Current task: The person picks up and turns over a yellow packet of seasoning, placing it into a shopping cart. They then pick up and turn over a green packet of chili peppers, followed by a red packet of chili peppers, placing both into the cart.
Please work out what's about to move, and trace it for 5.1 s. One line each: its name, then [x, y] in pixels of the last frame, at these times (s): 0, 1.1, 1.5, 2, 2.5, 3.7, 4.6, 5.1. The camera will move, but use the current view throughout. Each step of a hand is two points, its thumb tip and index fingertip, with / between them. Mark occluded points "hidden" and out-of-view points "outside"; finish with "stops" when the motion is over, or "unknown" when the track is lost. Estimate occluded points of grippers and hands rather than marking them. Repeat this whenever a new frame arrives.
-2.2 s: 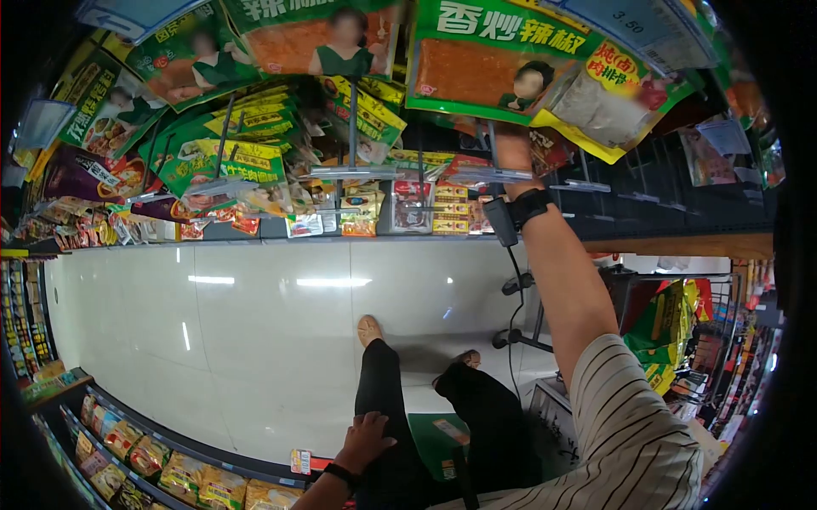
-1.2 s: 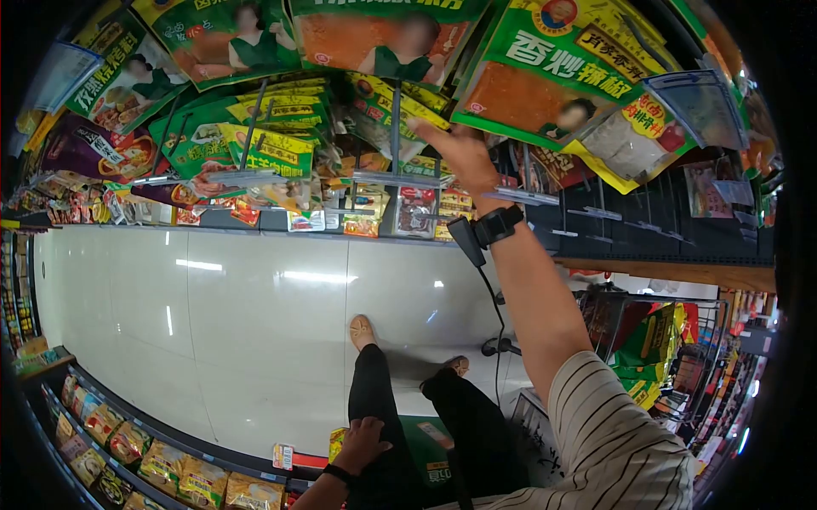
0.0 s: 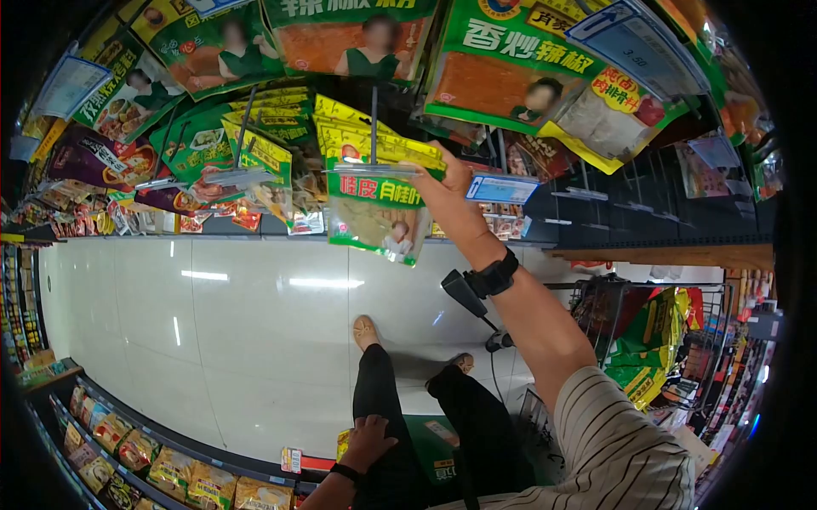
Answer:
bunch of green and yellow bay leaf packets: [377, 189] [536, 389] [740, 389] [707, 384] [691, 386] hidden hidden hidden
green and yellow bay leaf packet with red lettering: hidden hidden hidden hidden hidden [352, 95] [352, 95] [379, 136]
left hand: [396, 441]/[385, 421] [398, 439]/[391, 431] [410, 423]/[398, 416] [425, 425]/[413, 417] [437, 424]/[425, 416] [397, 422]/[387, 405] [372, 401]/[364, 382] [388, 417]/[381, 400]
right hand: [406, 167]/[418, 147] [556, 358]/[545, 339] [738, 386]/[735, 373] [705, 386]/[705, 385] [654, 407]/[662, 400] [384, 109]/[399, 100] [413, 76]/[415, 72] [413, 123]/[412, 118]

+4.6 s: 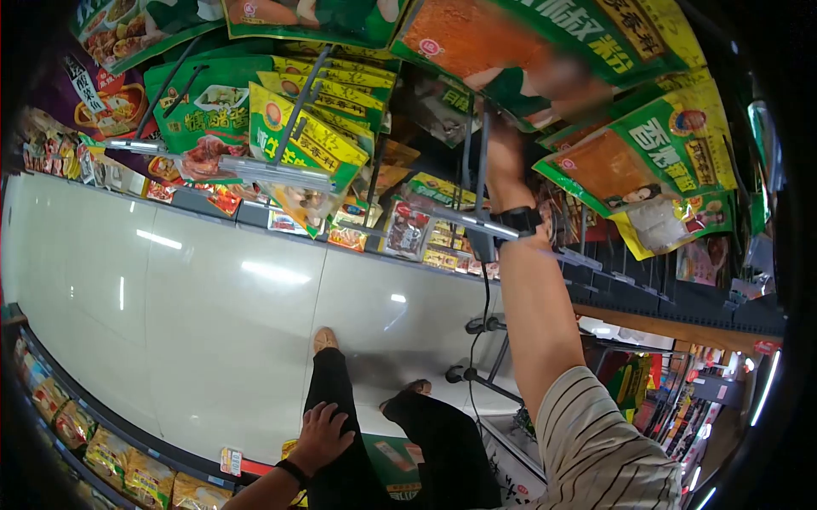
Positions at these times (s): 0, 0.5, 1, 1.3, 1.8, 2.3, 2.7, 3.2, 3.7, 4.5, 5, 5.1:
green and yellow bay leaf packet with red lettering: [442, 110] [457, 168] stops
green and yellow bay leaf packet with orange figure: hidden hidden hidden hidden hidden [509, 184] [513, 211] [526, 215] stops
left hand: [352, 436]/[345, 416] [365, 452]/[358, 434] [372, 457]/[366, 440] [370, 457]/[363, 441] [368, 455]/[361, 438] [374, 459]/[364, 443] [389, 454]/[377, 440] [388, 463]/[375, 452] [367, 468]/[354, 458] [393, 483]/[389, 478] [351, 444]/[346, 446] [349, 440]/[341, 436]
right hand: [490, 105]/[488, 100] [495, 165]/[487, 156] [503, 184]/[489, 173] [543, 180]/[540, 167] [543, 165]/[544, 146] [551, 189]/[541, 185] [553, 222]/[544, 209] [568, 245]/[557, 240] [564, 453]/[547, 451] [698, 346]/[695, 311] [692, 242]/[684, 232] [688, 239]/[680, 239]

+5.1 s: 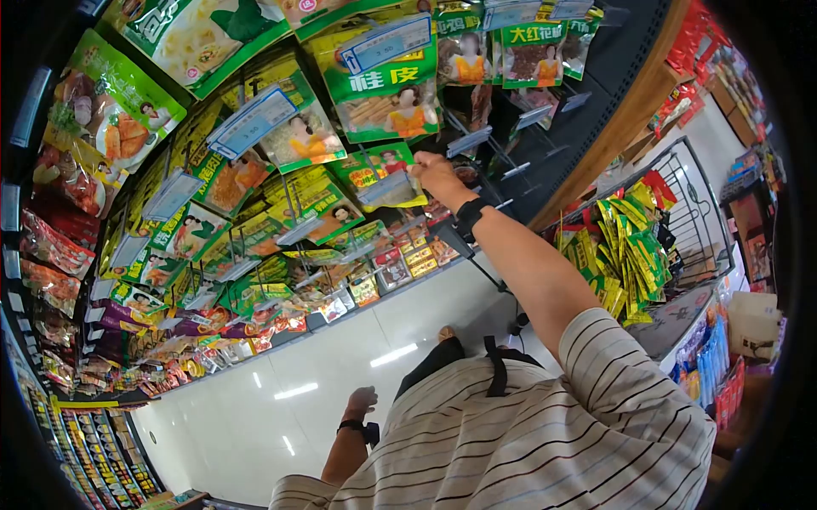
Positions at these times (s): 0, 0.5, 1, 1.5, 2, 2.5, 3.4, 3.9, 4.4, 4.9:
left hand: [373, 388]/[376, 391] [372, 378]/[375, 382] [379, 368]/[378, 366] [409, 383]/[409, 386] [454, 282]/[423, 251] [454, 129]/[405, 93] [502, 263]/[489, 244] [444, 371]/[428, 363] [362, 358]/[348, 348] [309, 348]/[300, 339]
right hand: [409, 168]/[415, 168] [413, 161]/[414, 154] [454, 261]/[449, 262] [536, 284]/[527, 285] [588, 296]/[576, 295] [604, 301]/[592, 299] [602, 307]/[590, 304] [568, 325]/[556, 322] [540, 338]/[529, 335] [468, 365]/[463, 362]

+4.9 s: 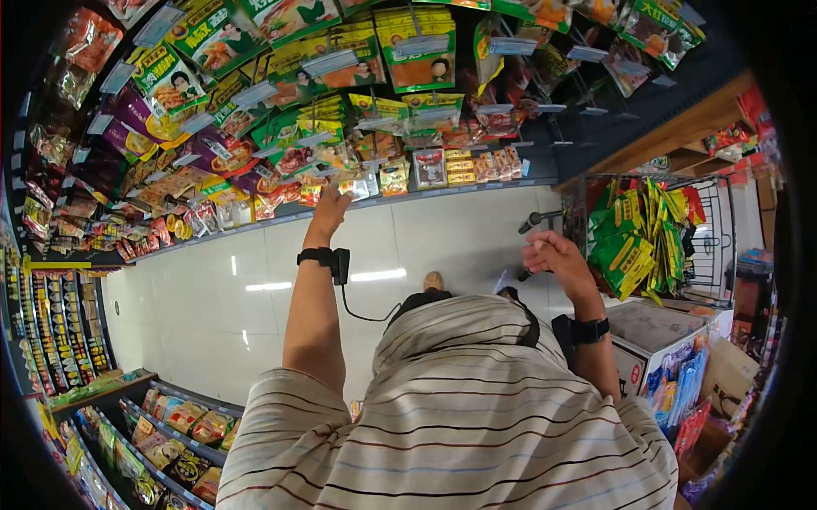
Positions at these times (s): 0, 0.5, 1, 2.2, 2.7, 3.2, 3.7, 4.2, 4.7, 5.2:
left hand: [350, 192]/[337, 185] [352, 161]/[334, 150] [365, 182]/[361, 182] [417, 297]/[412, 302] [433, 308]/[428, 311] [408, 254]/[398, 250] [378, 201]/[371, 195] [371, 188]/[362, 177] [365, 161]/[362, 145] [363, 153]/[359, 146]
right hand: [540, 242]/[530, 241] [531, 237]/[522, 236] [542, 246]/[533, 245] [588, 261]/[581, 257] [590, 260]/[585, 256] [588, 251]/[587, 244] [489, 243]/[487, 238] [457, 244]/[453, 242] [426, 243]/[423, 243] [429, 237]/[427, 235]

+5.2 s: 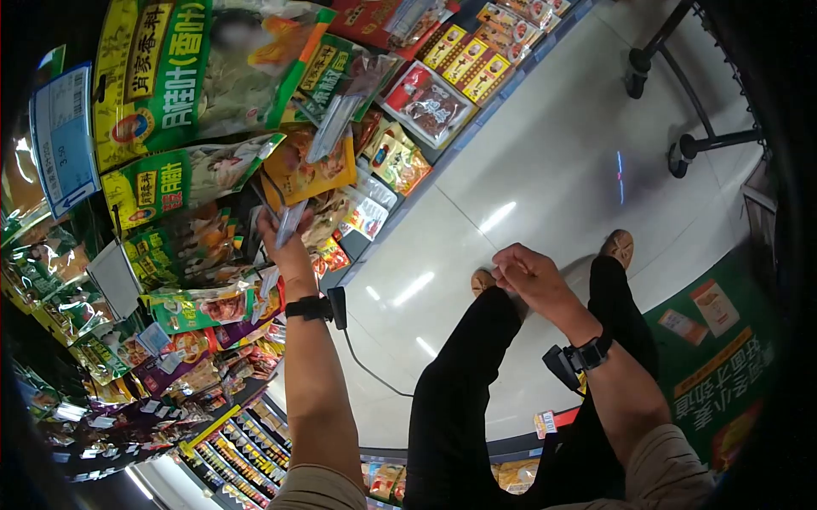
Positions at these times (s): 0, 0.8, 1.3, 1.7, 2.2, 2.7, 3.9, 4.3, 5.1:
pair of yellow seasoning packets: [308, 163] [324, 174] [328, 183] [315, 170] [300, 156] [298, 156] [312, 165] [329, 186] [401, 245]
left hand: [281, 210]/[272, 202] [302, 210]/[316, 217] [303, 213]/[316, 223] [302, 203]/[318, 210] [294, 174]/[304, 175] [293, 162]/[294, 162] [297, 176]/[303, 173] [321, 211]/[321, 205] [376, 271]/[375, 252]
right hand: [505, 269]/[498, 267] [507, 269]/[501, 275] [503, 271]/[495, 274] [500, 271]/[493, 274] [492, 270]/[489, 278] [488, 271]/[482, 272] [488, 255]/[484, 258] [502, 255]/[495, 258] [506, 256]/[508, 226]

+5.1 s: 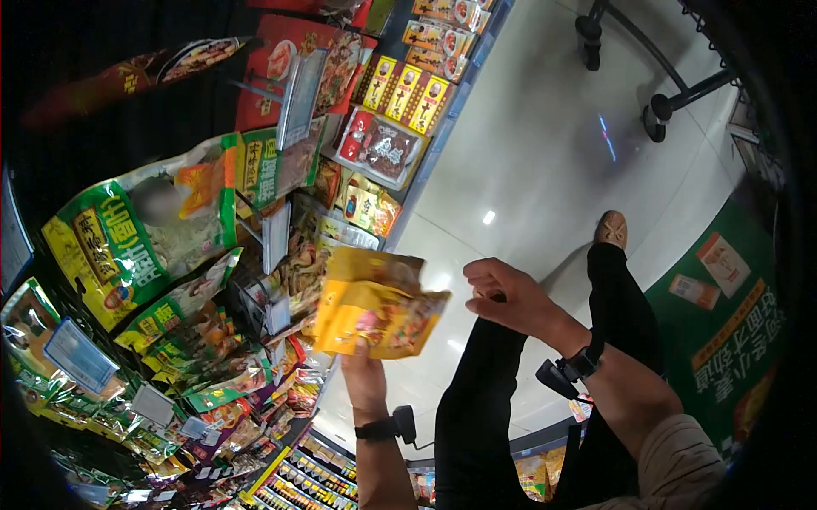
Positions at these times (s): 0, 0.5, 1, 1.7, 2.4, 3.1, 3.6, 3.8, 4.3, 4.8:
pair of yellow seasoning packets: [377, 309] [447, 291] [462, 290] [437, 295] [433, 274] [438, 284] [450, 305] [462, 311] [506, 379] hidden
yellow seasoning packet: hidden hidden hidden hidden hidden [261, 236] [306, 266] [317, 283] [423, 327] hidden
left hand: [359, 339]/[356, 317] [425, 309]/[425, 287] [334, 266]/[353, 250] [279, 238]/[274, 231] [265, 243]/[251, 227] [266, 243]/[266, 240] [308, 296]/[311, 286] [320, 310]/[322, 298] [425, 364]/[426, 349] unknown
right hand: [472, 305]/[471, 271] [478, 301]/[481, 260] [481, 278]/[476, 276] [454, 282]/[451, 280] [449, 261]/[447, 260] [455, 272]/[452, 271] [470, 295]/[465, 291] [482, 300]/[477, 296] [535, 378]/[526, 364] unknown

